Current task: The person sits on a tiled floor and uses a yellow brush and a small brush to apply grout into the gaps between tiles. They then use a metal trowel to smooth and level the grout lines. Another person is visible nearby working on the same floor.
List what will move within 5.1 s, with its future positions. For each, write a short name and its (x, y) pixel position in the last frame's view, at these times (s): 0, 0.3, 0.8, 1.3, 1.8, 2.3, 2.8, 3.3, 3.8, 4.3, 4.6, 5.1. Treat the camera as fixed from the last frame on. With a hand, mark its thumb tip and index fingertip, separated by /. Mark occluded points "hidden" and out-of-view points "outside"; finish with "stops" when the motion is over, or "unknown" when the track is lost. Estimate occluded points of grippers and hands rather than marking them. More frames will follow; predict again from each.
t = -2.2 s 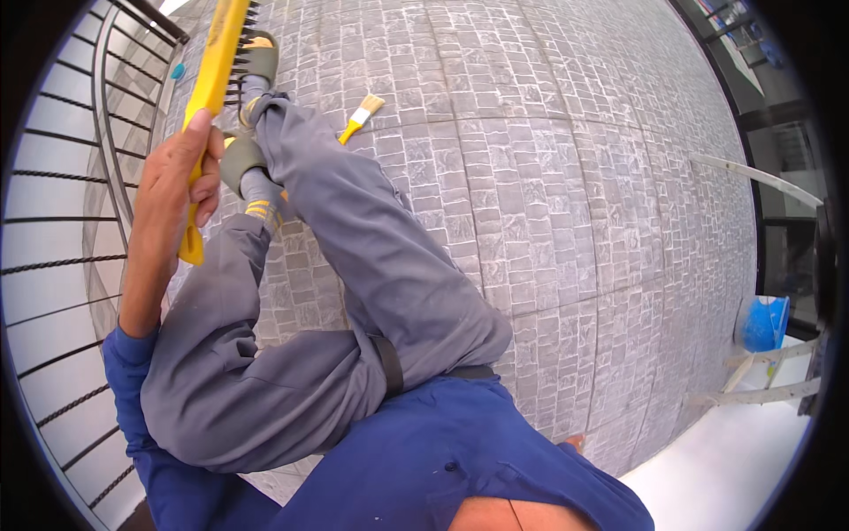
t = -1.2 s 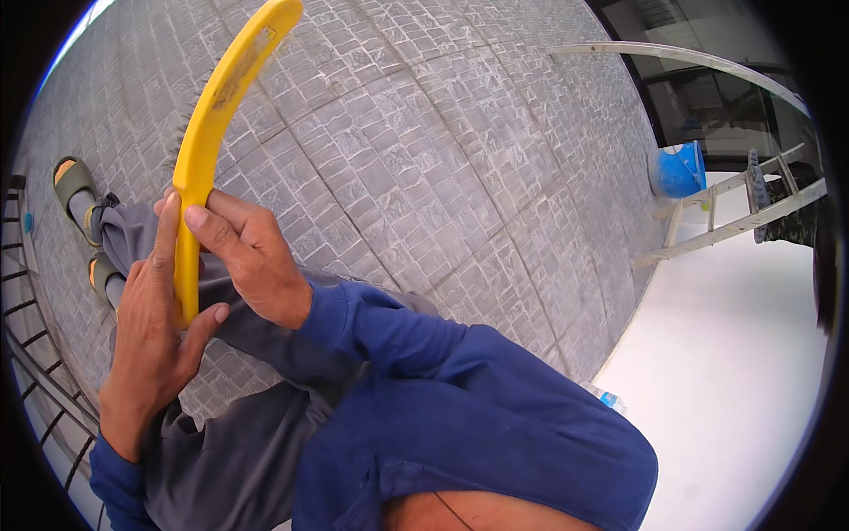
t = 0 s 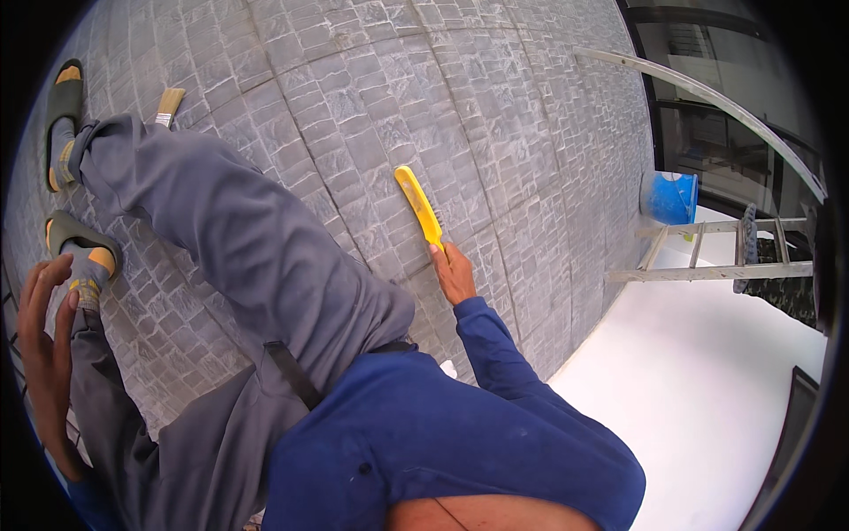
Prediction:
yellow wire brush: (424, 216) (413, 192) (413, 208) (352, 72) (417, 219) (407, 187) (377, 127) (406, 269) (332, 104) (367, 185) (337, 108) (345, 127)
left hand: (65, 295)/(63, 267) (52, 284)/(49, 256) (67, 297)/(62, 267) (77, 282)/(71, 244) (50, 305)/(44, 272) (47, 329)/(39, 304) (71, 311)/(63, 269) (64, 328)/(57, 295) (89, 318)/(86, 279) (81, 320)/(71, 279) (96, 337)/(86, 299) (90, 325)/(78, 284)
right hand: (433, 248)/(441, 259) (424, 223)/(431, 235) (425, 238)/(435, 253) (363, 96)/(375, 118) (424, 248)/(429, 265) (418, 216)/(426, 232) (386, 152)/(398, 173) (422, 302)/(426, 310) (342, 132)/(357, 150) (376, 219)/(388, 229) (347, 137)/(357, 155) (355, 157)/(365, 174)

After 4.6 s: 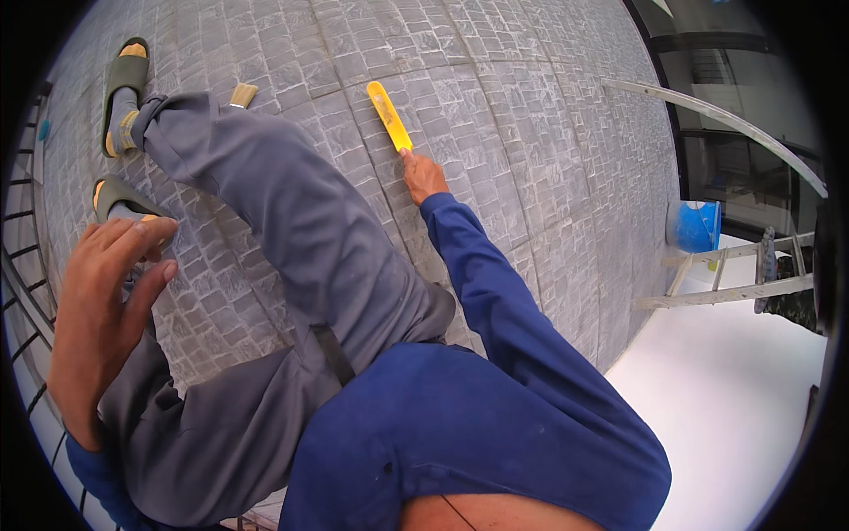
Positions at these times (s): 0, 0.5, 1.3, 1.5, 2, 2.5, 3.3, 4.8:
yellow wire brush: (394, 125) (399, 142) (387, 118) (383, 106) (409, 175) (434, 236) (430, 219) (381, 104)
left hand: (156, 269)/(156, 231) (154, 255)/(151, 214) (159, 255)/(157, 212) (153, 267)/(150, 221) (140, 265)/(142, 224) (132, 277)/(131, 232) (119, 267)/(118, 228) (193, 271)/(195, 227)
right hand: (402, 151)/(409, 169) (408, 170)/(415, 188) (394, 143)/(403, 162) (390, 130)/(401, 148) (416, 204)/(424, 219) (445, 264)/(452, 279) (445, 246)/(448, 261) (386, 125)/(396, 149)

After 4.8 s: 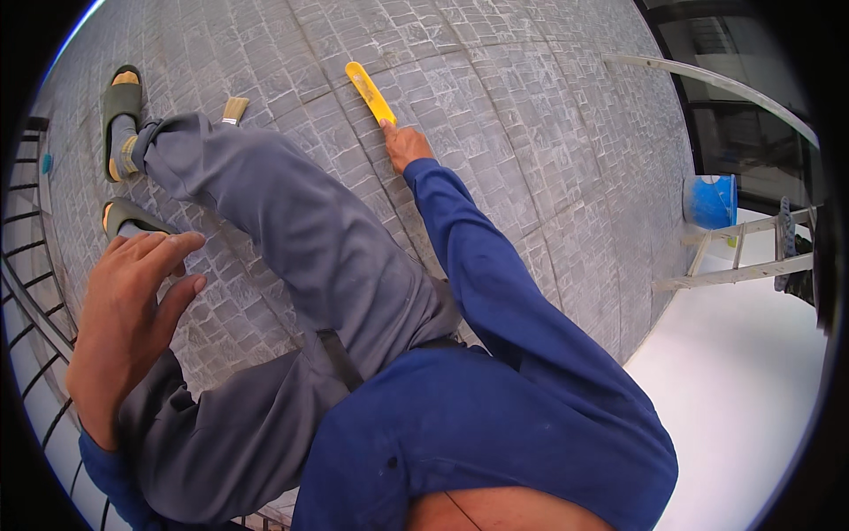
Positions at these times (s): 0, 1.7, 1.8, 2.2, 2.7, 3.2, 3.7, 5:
yellow wire brush: (375, 101) (407, 107) (399, 89) (459, 197) (397, 77) (449, 219) (412, 114) (445, 130)
left hand: (190, 287)/(188, 245) (143, 289)/(141, 246) (143, 289)/(141, 246) (131, 289)/(126, 254) (134, 282)/(129, 242) (131, 295)/(127, 259) (120, 290)/(115, 252) (123, 292)/(117, 255)
right hand: (382, 121)/(396, 145) (429, 151)/(438, 170) (415, 125)/(426, 144) (475, 226)/(485, 248) (418, 106)/(425, 125) (468, 244)/(478, 260) (448, 125)/(459, 139) (475, 134)/(491, 138)

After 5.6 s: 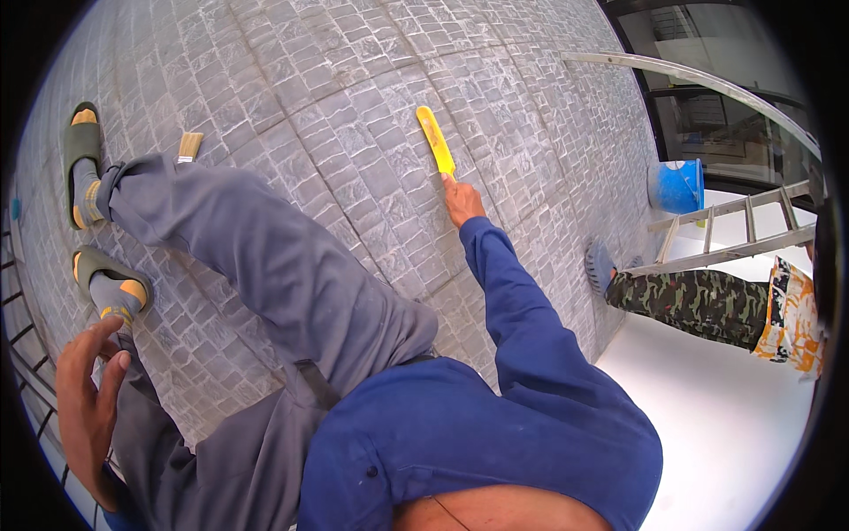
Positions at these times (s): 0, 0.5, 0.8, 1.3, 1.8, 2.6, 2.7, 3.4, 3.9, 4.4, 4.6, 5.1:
yellow wire brush: (439, 147) (471, 130) (386, 136) (473, 166) (388, 92) (407, 79) (408, 88) (387, 103) (464, 249) (414, 80) (431, 129) (430, 129)
left hand: (118, 362)/(106, 325) (109, 360)/(99, 328) (104, 356)/(94, 322) (108, 367)/(97, 333) (104, 360)/(93, 325) (107, 359)/(97, 321) (103, 360)/(91, 323) (114, 359)/(104, 320) (122, 369)/(112, 334) (131, 365)/(119, 325) (122, 369)/(110, 327) (137, 371)/(127, 332)
right hand: (445, 176)/(452, 198) (485, 136)/(507, 148) (410, 138)/(442, 132) (487, 194)/(490, 212) (394, 122)/(410, 137) (408, 106)/(419, 122) (410, 114)/(422, 129) (393, 132)/(408, 147) (467, 274)/(477, 287) (415, 103)/(428, 117) (439, 156)/(449, 174) (435, 157)/(445, 176)

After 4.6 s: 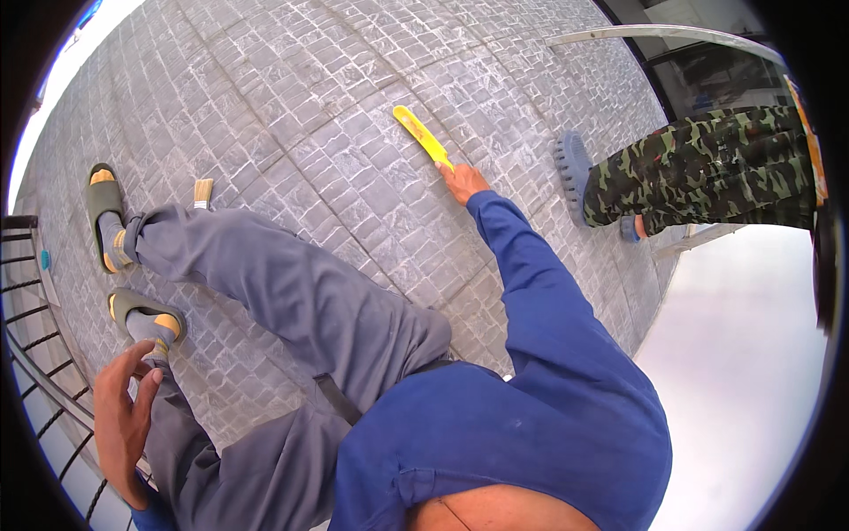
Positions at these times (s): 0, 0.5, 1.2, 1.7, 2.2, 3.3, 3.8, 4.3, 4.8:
yellow wire brush: (427, 141) (426, 141) (469, 221) (411, 102) (515, 268) (485, 212) (435, 164) (407, 205) (337, 127)
left hand: (154, 383)/(143, 349) (168, 386)/(159, 354) (169, 395)/(157, 366) (160, 385)/(148, 351) (165, 388)/(156, 359) (158, 393)/(145, 361) (183, 387)/(170, 360) stops
right hand: (438, 165)/(453, 181) (434, 167)/(450, 184) (484, 250)/(490, 263) (425, 126)/(438, 135) (525, 296)/(532, 302) (497, 240)/(506, 255) (446, 189)/(463, 206) (420, 225)/(437, 235) (350, 147)/(371, 160)

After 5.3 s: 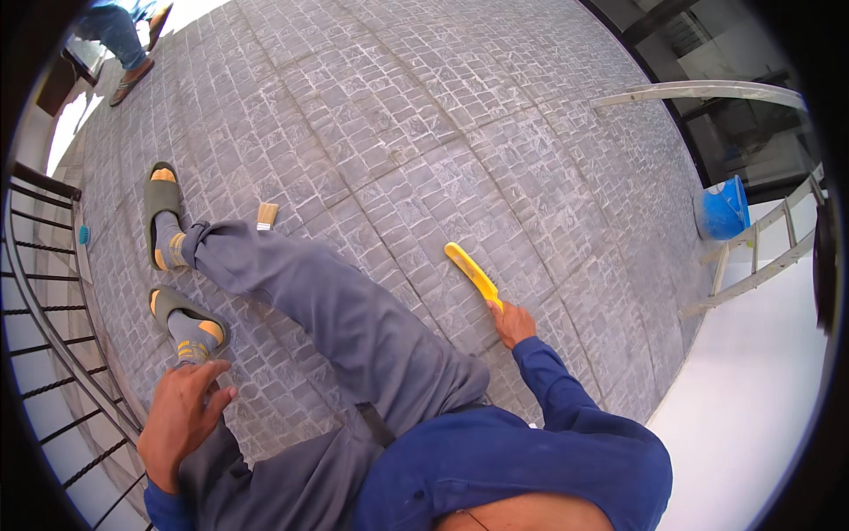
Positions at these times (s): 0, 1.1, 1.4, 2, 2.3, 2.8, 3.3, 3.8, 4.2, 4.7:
yellow wire brush: (479, 279) (426, 165) (438, 187) (436, 178) (459, 222) (437, 182) (485, 256) (438, 159) (478, 246) (436, 182)
left hand: (232, 397)/(223, 371) (251, 385)/(242, 358) (250, 381)/(241, 350) (265, 377)/(257, 349) (259, 389)/(251, 361) (264, 386)/(255, 358) (261, 398)/(253, 373) (257, 400)/(249, 375) (262, 396)/(251, 370) (264, 386)/(255, 359)
right hand: (485, 297)/(498, 309) (433, 185)/(450, 200) (451, 209)/(466, 222) (443, 201)/(459, 215) (470, 248)/(482, 257) (449, 207)/(460, 215) (497, 280)/(507, 286) (447, 184)/(457, 194) (486, 267)/(495, 274) (446, 208)/(458, 217)

